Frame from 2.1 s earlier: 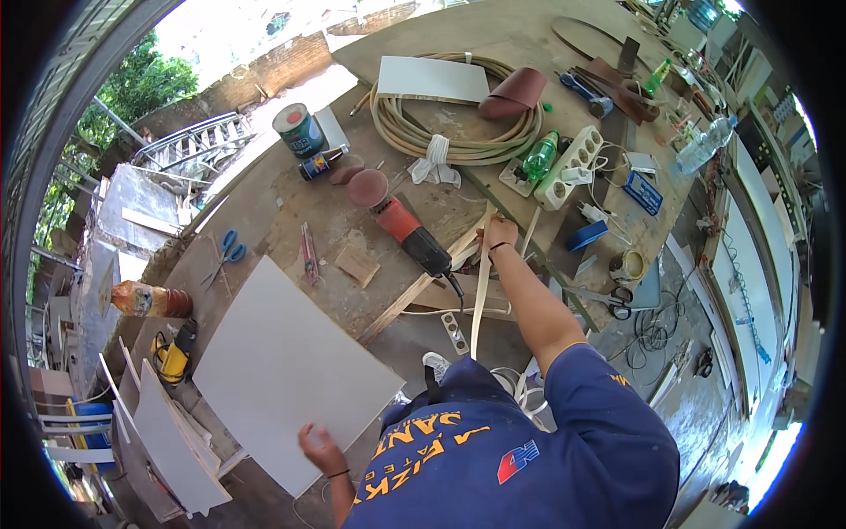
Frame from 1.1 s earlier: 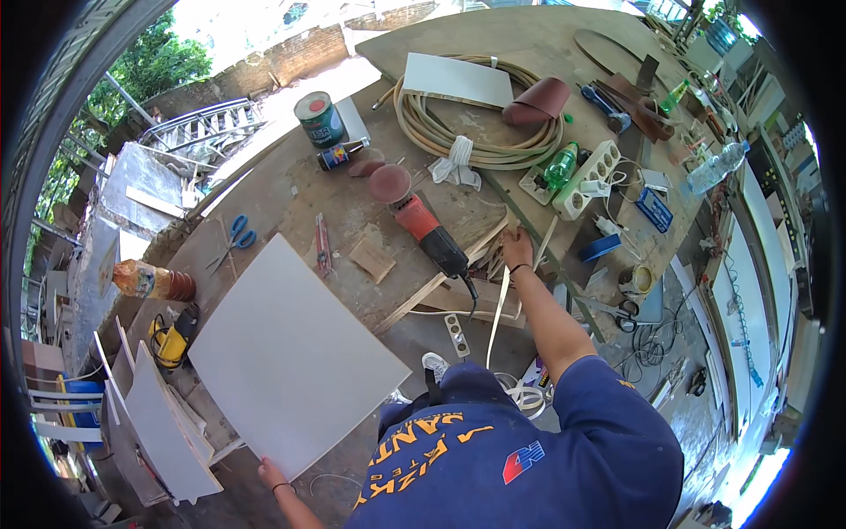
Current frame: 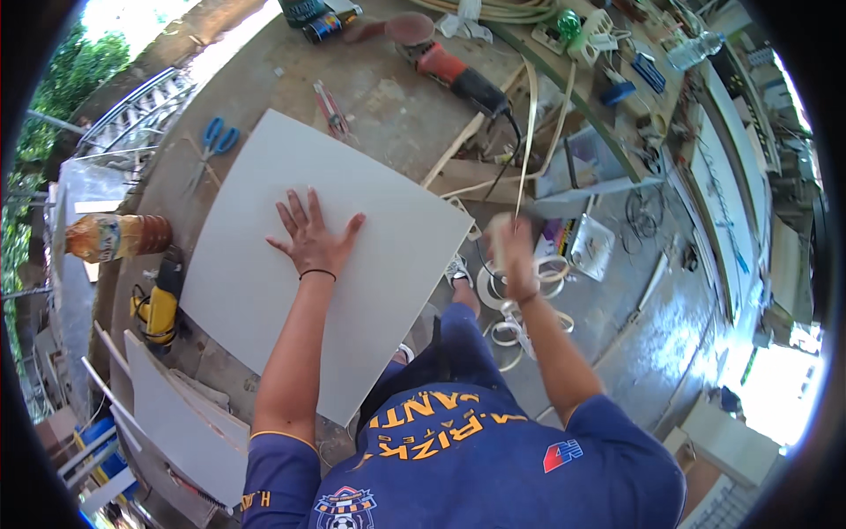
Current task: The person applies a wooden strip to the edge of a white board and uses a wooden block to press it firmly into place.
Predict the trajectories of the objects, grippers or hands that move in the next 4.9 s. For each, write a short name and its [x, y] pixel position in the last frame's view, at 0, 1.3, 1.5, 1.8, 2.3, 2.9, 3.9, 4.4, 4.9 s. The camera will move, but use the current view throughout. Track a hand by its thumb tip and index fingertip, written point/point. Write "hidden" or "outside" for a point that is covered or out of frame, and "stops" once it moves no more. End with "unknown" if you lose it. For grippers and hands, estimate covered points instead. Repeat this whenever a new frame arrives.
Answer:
white square board: [321, 258] [319, 283] [319, 287] [307, 310] [303, 330] hidden [282, 312] [263, 336] [278, 337]
small wooden block: [500, 242] [462, 279] [436, 322] [413, 352] [414, 359] [412, 358] [453, 400] [462, 215] [451, 188]
right hand: [499, 229]/[502, 218] [468, 258]/[468, 261] [438, 308]/[441, 306] [410, 345]/[415, 331] [415, 338]/[420, 337] [409, 344]/[413, 337] [436, 406]/[451, 379] [435, 210]/[457, 191] [422, 183]/[428, 179]

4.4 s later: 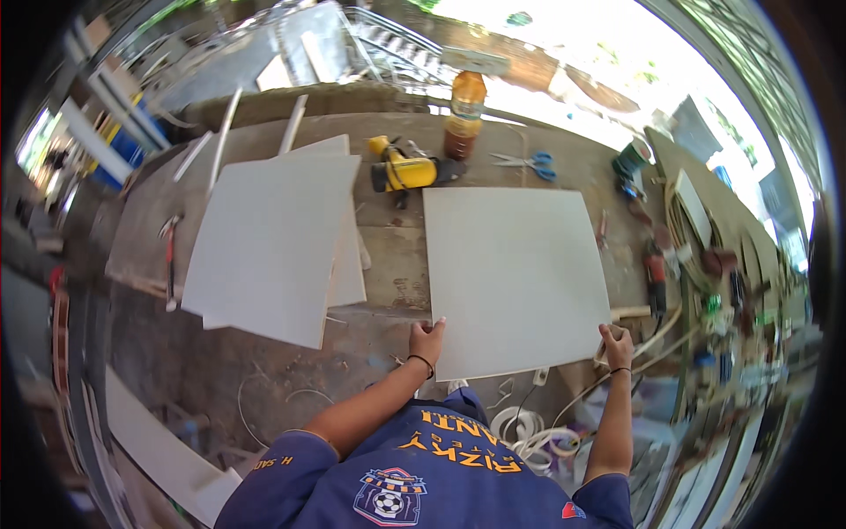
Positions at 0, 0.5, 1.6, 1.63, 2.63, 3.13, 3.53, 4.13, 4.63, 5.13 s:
white square board: [513, 278] [520, 284] [254, 518] [255, 520] [248, 523] [257, 509] [229, 490] stops
white square board: [268, 245] [268, 245] [268, 245] [268, 245] [268, 245] [268, 245] [268, 245] [267, 241] [280, 236] [340, 203]
small wooden block: [607, 344] [607, 326] [320, 453] [308, 453] [248, 475] [306, 472] [358, 393] [336, 325] [322, 317] [470, 342]
left hand: [447, 319]/[426, 318] [437, 317]/[430, 333] outside outside outside outside [275, 453]/[269, 455] [199, 294]/[189, 292] [200, 250]/[207, 266] [218, 293]/[238, 283]
right hand: [602, 327]/[612, 331] [602, 311]/[600, 313] [305, 474]/[305, 459] [291, 473]/[292, 460] [245, 495]/[243, 480] [300, 493]/[301, 471] [334, 403]/[345, 387] [322, 303]/[326, 305] [301, 295]/[322, 300] [445, 345]/[463, 324]

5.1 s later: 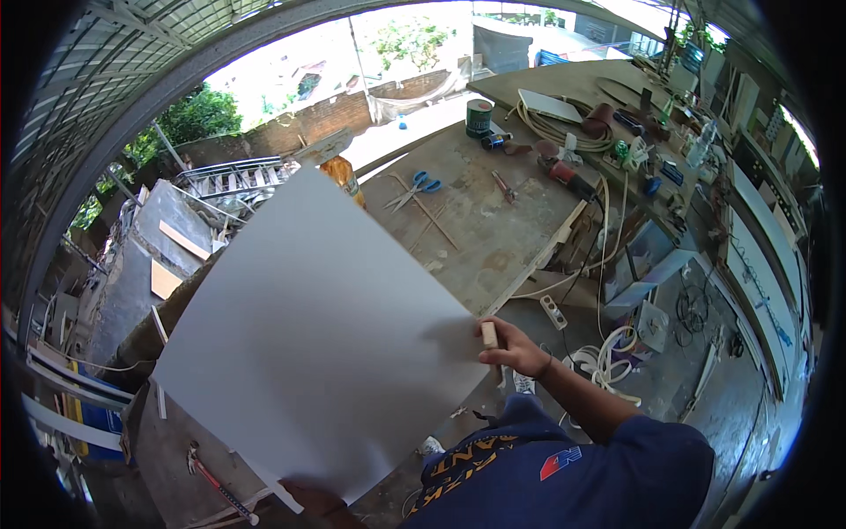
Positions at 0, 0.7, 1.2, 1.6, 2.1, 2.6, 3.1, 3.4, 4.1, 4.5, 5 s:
white square board: [315, 337] [489, 280] [459, 288] [465, 289] [469, 285] [466, 287] stops
small wooden block: [492, 344] [594, 254] [563, 261] [568, 262] [572, 252] [538, 198] stops
long pale wooden edging strip: [605, 218] [605, 218] [605, 218] [605, 218] [605, 218] [605, 218] [598, 249] [607, 249] [549, 383] [550, 394] [554, 367]
left hand: [282, 480]/[289, 461] [442, 384]/[451, 384] [398, 389]/[406, 394] [411, 387]/[419, 393] [408, 382]/[414, 390] [439, 417]/[456, 402] [467, 429]/[482, 433] [483, 407]/[492, 414] [450, 452]/[466, 438] outside [503, 394]/[523, 374]
right hand: [480, 360]/[476, 337] [583, 246]/[581, 247] [551, 255]/[548, 255] [555, 251]/[552, 252] [560, 241]/[560, 246] [550, 200]/[548, 202] [595, 209]/[600, 208] [600, 213]/[603, 217] [602, 334]/[596, 331] [619, 298]/[610, 300] [581, 361]/[558, 352]

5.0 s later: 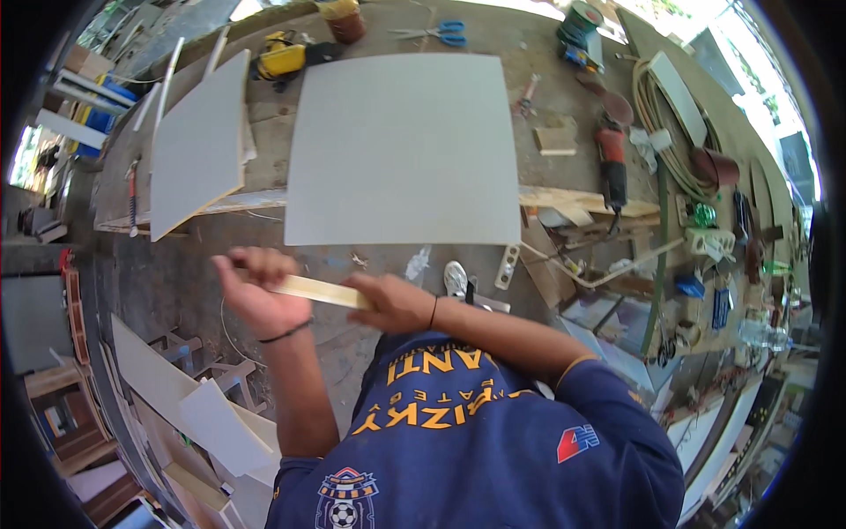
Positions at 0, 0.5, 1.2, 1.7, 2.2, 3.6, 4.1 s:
long pale wooden edging strip: [321, 291] [370, 275] [388, 255] [379, 244] [377, 244] [378, 240] [396, 242]
left hand: [215, 255]/[242, 257] [245, 297]/[261, 294] [306, 252]/[312, 251] [302, 242]/[307, 240] [301, 239]/[303, 237] [312, 237]/[311, 242] [347, 235]/[342, 239]
right hand: [357, 318]/[347, 285] [465, 301]/[454, 287] [453, 260]/[458, 263] [443, 256]/[453, 257] [442, 256]/[451, 257] [436, 249]/[450, 255] [436, 251]/[448, 256]

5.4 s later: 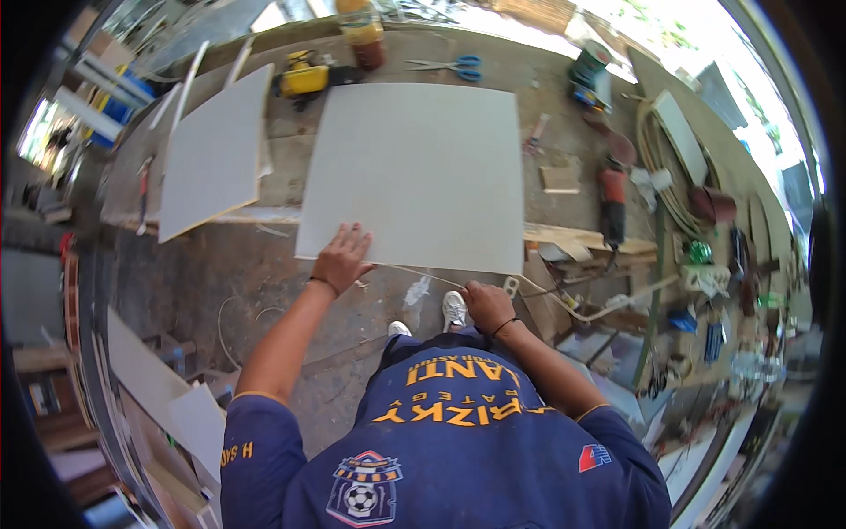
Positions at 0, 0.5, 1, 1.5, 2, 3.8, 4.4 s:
white square board: [416, 175] [423, 175] [424, 174] [426, 173] [431, 170] [426, 183] [406, 71]
long pale wooden edging strip: [420, 274] [451, 270] [445, 270] [453, 268] [475, 265] [427, 293] [531, 302]
right hand: [464, 291]/[474, 294] [505, 285]/[514, 295] [507, 281]/[517, 291] [512, 279]/[517, 266] [516, 276]/[523, 260] [522, 298]/[521, 294] [507, 207]/[506, 198]

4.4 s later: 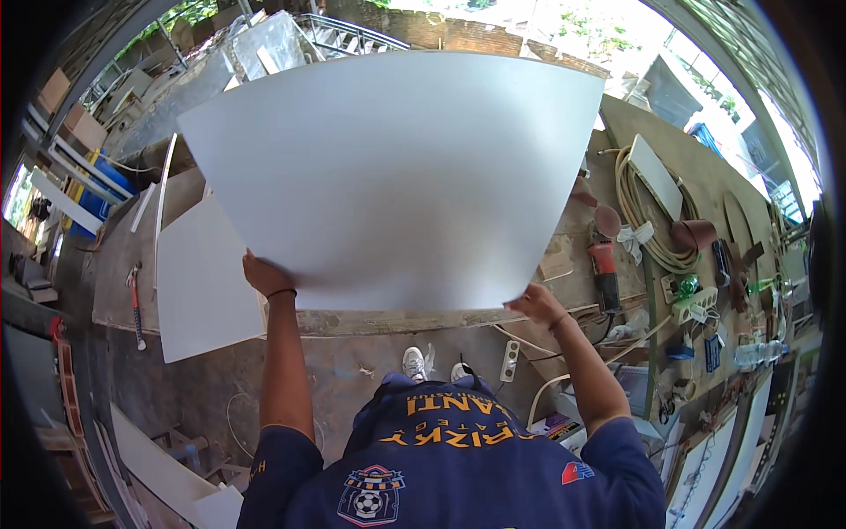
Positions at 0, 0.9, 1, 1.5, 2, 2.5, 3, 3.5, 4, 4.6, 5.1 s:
white square board: [394, 185] [369, 244] [359, 249] [478, 281] [469, 256] [406, 231] [410, 229] [417, 231] [419, 233] [436, 221] [392, 215]
long pale wooden edging strip: [545, 390] [561, 317] [561, 319] [546, 308] [546, 308] [546, 308] [546, 308] [546, 308] [546, 308] [546, 308] [551, 314]
red utility knife: [523, 218] [523, 218] [523, 218] [523, 208] [543, 282] [511, 333] [493, 324] [493, 323] [490, 334] [517, 240] hidden
left hand: [249, 247]/[260, 251] [177, 320]/[110, 198] [403, 298]/[337, 147] [426, 285]/[365, 236] [416, 257]/[360, 203] [345, 189]/[315, 138] [354, 173]/[324, 134] [382, 198]/[303, 131] [361, 182]/[333, 144] [287, 187]/[254, 145] [214, 234]/[233, 207]
right hand: [508, 305]/[505, 295] [480, 307]/[487, 298] [482, 306]/[485, 298] [517, 212]/[526, 213] [539, 294]/[544, 271] [503, 347]/[507, 334] [480, 340]/[494, 326] [481, 339]/[488, 334] [477, 352]/[486, 347] [520, 251]/[528, 240] [482, 308]/[496, 280]

